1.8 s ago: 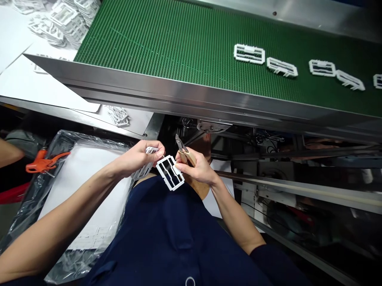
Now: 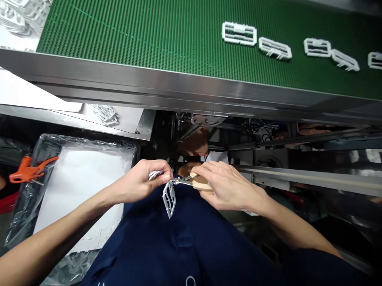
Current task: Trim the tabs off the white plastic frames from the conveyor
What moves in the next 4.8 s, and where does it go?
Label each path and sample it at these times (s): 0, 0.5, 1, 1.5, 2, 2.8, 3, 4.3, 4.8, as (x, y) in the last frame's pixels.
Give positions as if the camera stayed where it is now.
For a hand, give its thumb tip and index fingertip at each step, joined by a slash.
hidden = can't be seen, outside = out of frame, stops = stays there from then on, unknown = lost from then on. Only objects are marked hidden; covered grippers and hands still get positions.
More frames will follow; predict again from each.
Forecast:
cutting pliers with tan handles: (192, 181) (193, 183) (202, 174) (207, 172) (204, 173) (205, 171) (204, 170) outside outside
white plastic frame: (169, 199) (172, 201) (173, 199) (171, 179) (175, 180) (178, 180) (178, 180) hidden hidden
stack of white plastic frames: (155, 176) (160, 176) (157, 186) (161, 181) (165, 184) (168, 183) (169, 183) hidden hidden
left hand: (174, 176)/(168, 183) (178, 178)/(170, 185) (178, 174)/(174, 180) (175, 168)/(184, 164) (180, 165)/(188, 166) (184, 163)/(193, 160) (185, 163)/(193, 160) unknown
right hand: (202, 188)/(193, 178) (207, 190)/(201, 181) (211, 177)/(216, 181) (211, 177)/(208, 171) (208, 178)/(206, 170) (208, 174)/(207, 167) (208, 172)/(207, 166) outside outside

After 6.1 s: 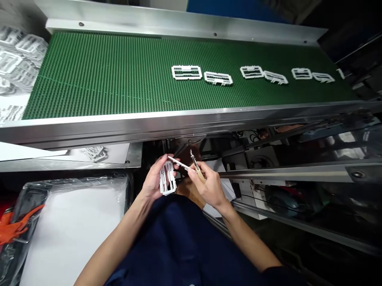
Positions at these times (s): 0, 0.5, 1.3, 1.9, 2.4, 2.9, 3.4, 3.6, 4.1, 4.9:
cutting pliers with tan handles: (196, 166) (192, 168) (214, 116) (184, 41) (183, 160) (197, 166) (191, 164) (188, 163) (184, 164) (182, 171)
white plastic frame: (179, 164) (172, 174) hidden hidden hidden hidden hidden hidden hidden hidden
stack of white plastic frames: (167, 179) (168, 178) (155, 202) (148, 214) (139, 202) (146, 200) (149, 200) (149, 200) (143, 195) (140, 197)
white plastic frame: (187, 72) (187, 72) (187, 72) (183, 69) (160, 177) (162, 179) (163, 179) (165, 180) (171, 184) (171, 192)
left hand: (168, 156)/(172, 157) (158, 155)/(171, 155) (161, 181)/(161, 177) (156, 192)/(155, 195) (149, 182)/(151, 182) (154, 179)/(151, 185) (157, 178)/(155, 184) (158, 178)/(156, 184) (157, 174)/(155, 178) (157, 178)/(154, 182)
right hand: (191, 172)/(191, 169) (180, 175)/(184, 178) (199, 127)/(202, 129) (188, 66)/(186, 54) (168, 177)/(175, 171) (188, 173)/(189, 173) (183, 173)/(185, 171) (178, 174)/(182, 173) (175, 178)/(179, 173) (173, 187)/(177, 180)

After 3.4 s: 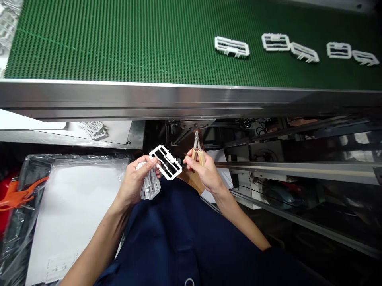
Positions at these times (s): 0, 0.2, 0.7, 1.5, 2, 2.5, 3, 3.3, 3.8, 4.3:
cutting pliers with tan handles: (197, 149) (193, 148) (189, 148) (186, 155) (193, 152) (190, 163) (186, 168) (186, 168) (185, 165) (185, 175)
stack of white plastic frames: (149, 182) (150, 182) (143, 176) (140, 178) (144, 185) (142, 184) (148, 175) (142, 189) (146, 180) (155, 176)
white plastic frame: (165, 162) (168, 163) (173, 168) (172, 177) (177, 172) (175, 182) (173, 187) (174, 187) (179, 183) (184, 174)
left hand: (159, 160)/(156, 166) (160, 161)/(157, 167) (159, 156)/(157, 160) (158, 161)/(155, 164) (154, 168)/(159, 170) (163, 170)/(162, 173) (164, 172)/(160, 178) (163, 172)/(160, 178) (167, 169)/(165, 173) (176, 163)/(172, 166)
right hand: (187, 158)/(189, 156) (182, 158)/(186, 157) (178, 162)/(182, 158) (175, 171)/(180, 164) (182, 168)/(186, 162) (179, 177)/(183, 172) (177, 181)/(181, 177) (176, 182)/(181, 177) (179, 180)/(180, 174) (181, 183)/(179, 177)

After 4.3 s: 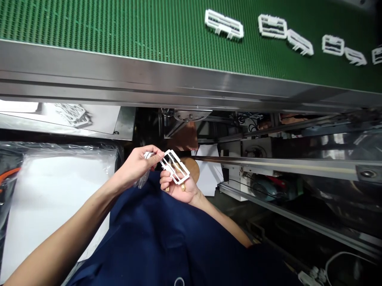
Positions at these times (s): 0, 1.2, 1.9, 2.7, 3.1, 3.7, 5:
cutting pliers with tan handles: (177, 168) (181, 164) (191, 183) (191, 182) (202, 171) (202, 158) (196, 181)
stack of white plastic frames: (144, 169) (142, 168) (153, 179) (161, 179) (162, 180) (153, 189) (154, 198)
white plastic frame: (175, 167) (166, 184) (171, 195) (175, 197) (175, 191) (170, 190) (170, 204)
left hand: (167, 156)/(163, 158) (161, 167)/(159, 170) (171, 179)/(168, 184) (178, 180)/(173, 184) (181, 186)/(177, 177) (166, 177)/(176, 169) (166, 191)/(183, 179)
right hand: (173, 176)/(171, 170) (168, 174)/(168, 174) (202, 184)/(195, 177) (209, 181)/(205, 182) (207, 175)/(210, 180) (197, 167)/(197, 162) (206, 181)/(200, 179)

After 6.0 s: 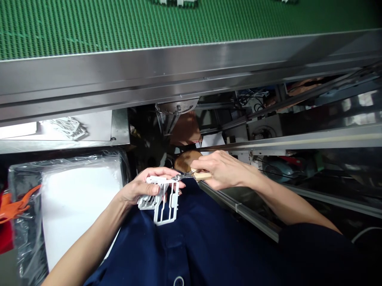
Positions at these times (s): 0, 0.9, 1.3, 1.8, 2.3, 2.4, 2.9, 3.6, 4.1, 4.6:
cutting pliers with tan handles: (193, 175) (190, 177) (189, 176) (190, 176) (191, 173) (191, 173) (190, 175) (188, 176) (190, 172) (186, 163)
stack of white plastic frames: (147, 199) (147, 200) (148, 201) (149, 200) (149, 198) (149, 197) (149, 197) (147, 200) (146, 198) (146, 182)
white plastic frame: (166, 201) (166, 201) (167, 202) (167, 201) (167, 199) (167, 199) (167, 198) (166, 201) (166, 196) (164, 176)
left hand: (159, 191)/(177, 175) (161, 190)/(178, 176) (162, 189)/(179, 176) (163, 188)/(179, 176) (163, 185)/(178, 174) (162, 185)/(178, 174) (162, 185)/(178, 173) (163, 186)/(178, 176) (160, 182)/(175, 172) (153, 165)/(164, 153)
right hand: (205, 174)/(201, 175) (202, 176)/(198, 173) (203, 175)/(198, 172) (203, 173)/(200, 172) (201, 172)/(201, 173) (202, 172)/(201, 172) (200, 174)/(197, 170) (202, 173)/(198, 171) (198, 172)/(197, 173) (178, 177)/(182, 174)

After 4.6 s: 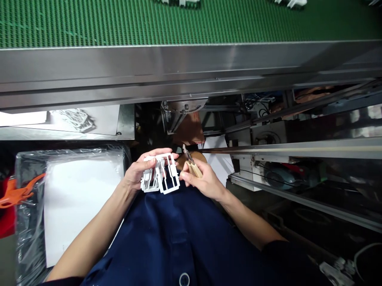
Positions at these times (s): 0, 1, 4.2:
cutting pliers with tan handles: (190, 162) (180, 170) (76, 108)
stack of white plastic frames: (150, 177) (165, 170) hidden
left hand: (158, 161)/(169, 151) (165, 151)/(168, 150) (100, 184)/(105, 180)
right hand: (182, 175)/(185, 172) (175, 173)/(177, 167) (91, 111)/(101, 98)

